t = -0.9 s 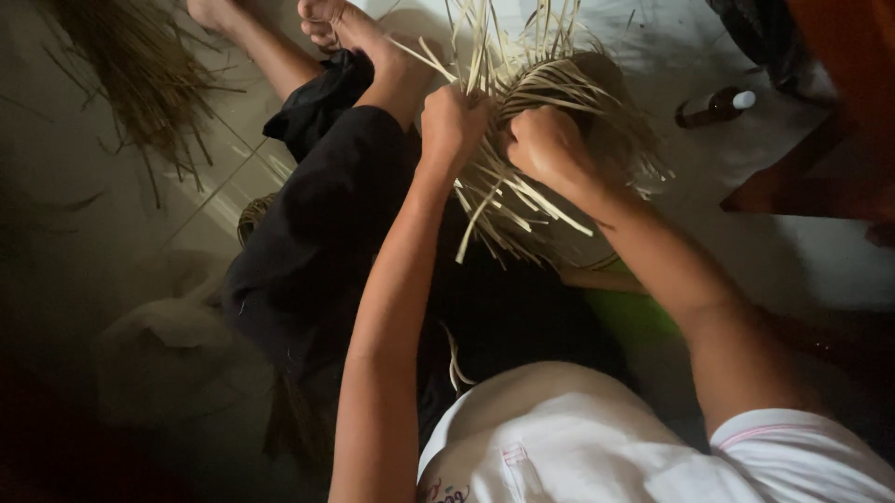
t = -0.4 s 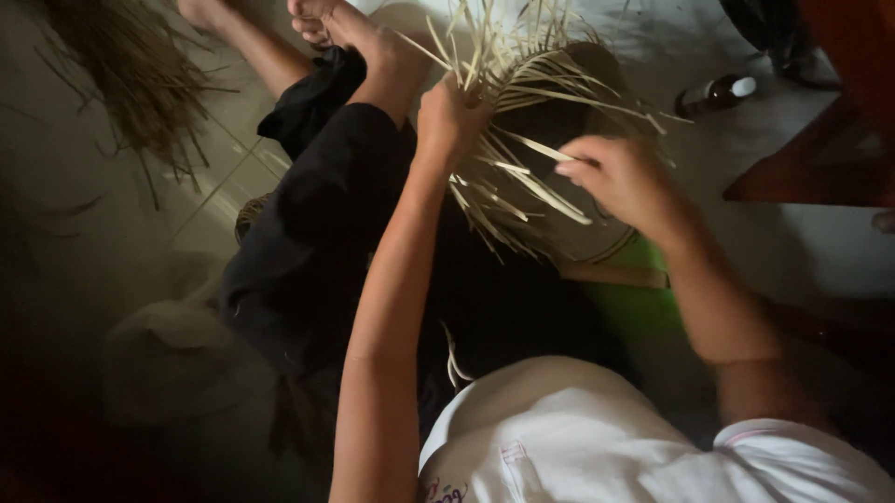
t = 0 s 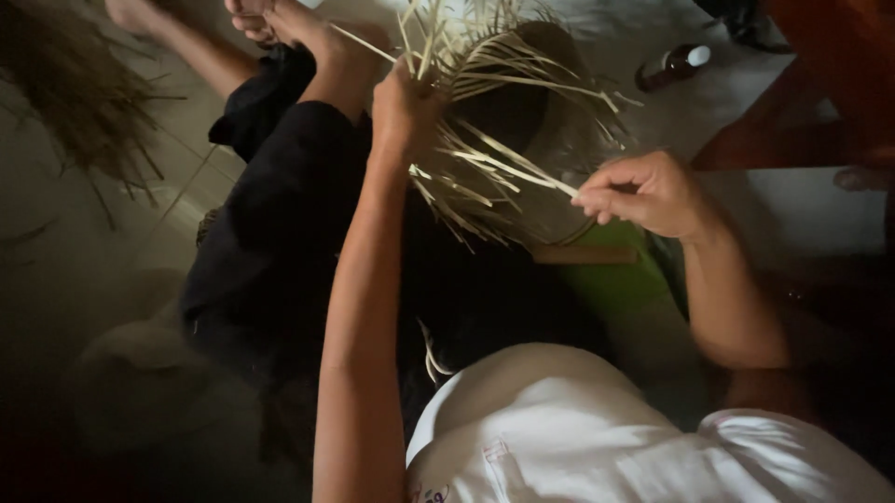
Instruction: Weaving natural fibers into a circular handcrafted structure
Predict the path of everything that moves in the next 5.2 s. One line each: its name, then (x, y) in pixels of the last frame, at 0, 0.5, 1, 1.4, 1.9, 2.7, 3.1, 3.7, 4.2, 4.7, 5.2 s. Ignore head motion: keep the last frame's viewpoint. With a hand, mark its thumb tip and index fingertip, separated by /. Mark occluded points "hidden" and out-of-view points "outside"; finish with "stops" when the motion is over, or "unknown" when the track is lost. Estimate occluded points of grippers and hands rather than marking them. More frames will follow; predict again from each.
single pale fiber strip: (529, 166) (492, 165) (473, 210) hidden hidden (223, 186) (282, 160) (354, 157) (327, 319) (234, 292) hidden
left hand: (440, 101)/(426, 70) (438, 103)/(424, 63) (403, 85)/(376, 98) (373, 149)/(365, 153) (262, 217)/(270, 217) (254, 289)/(267, 280) (341, 261)/(348, 255) (229, 276)/(186, 272) (314, 259)/(137, 153) (269, 285)/(263, 252) (189, 359)/(204, 347)
right hand: (592, 203)/(581, 197) (551, 147)/(551, 169) (455, 97)/(443, 94) (341, 142)/(331, 134) (183, 235)/(204, 232) (226, 57)/(166, 29) outside outside (238, 109)/(187, 73) (123, 210)/(52, 245) (77, 270)/(14, 266)

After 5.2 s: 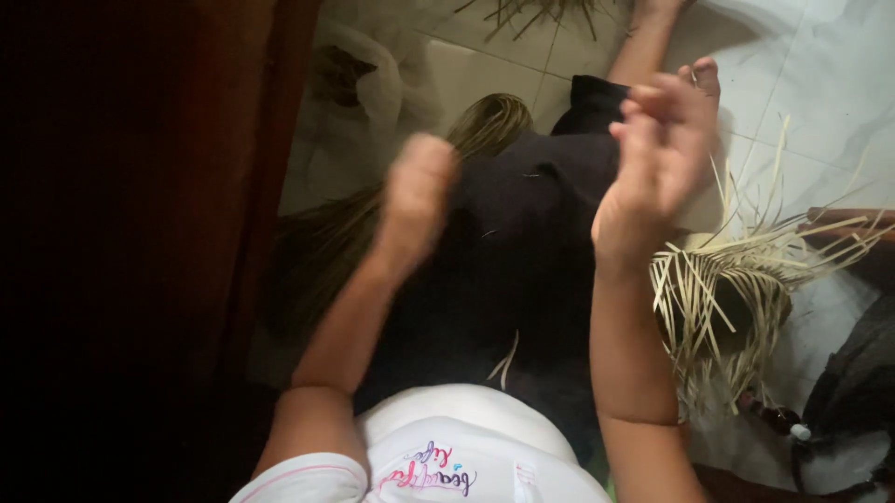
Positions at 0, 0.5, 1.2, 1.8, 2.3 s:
folded bundle of long greenish fibers: (366, 217) (366, 217) (366, 217) (407, 183) (428, 146)
left hand: (441, 163)/(454, 172) (363, 94)/(347, 81) (384, 53)/(389, 49) (468, 159)/(463, 116) (455, 159)/(444, 136)
right hand: (632, 124)/(653, 87) (545, 105)/(536, 102) (547, 101)/(540, 98) (563, 100)/(553, 99) (581, 104)/(579, 89)

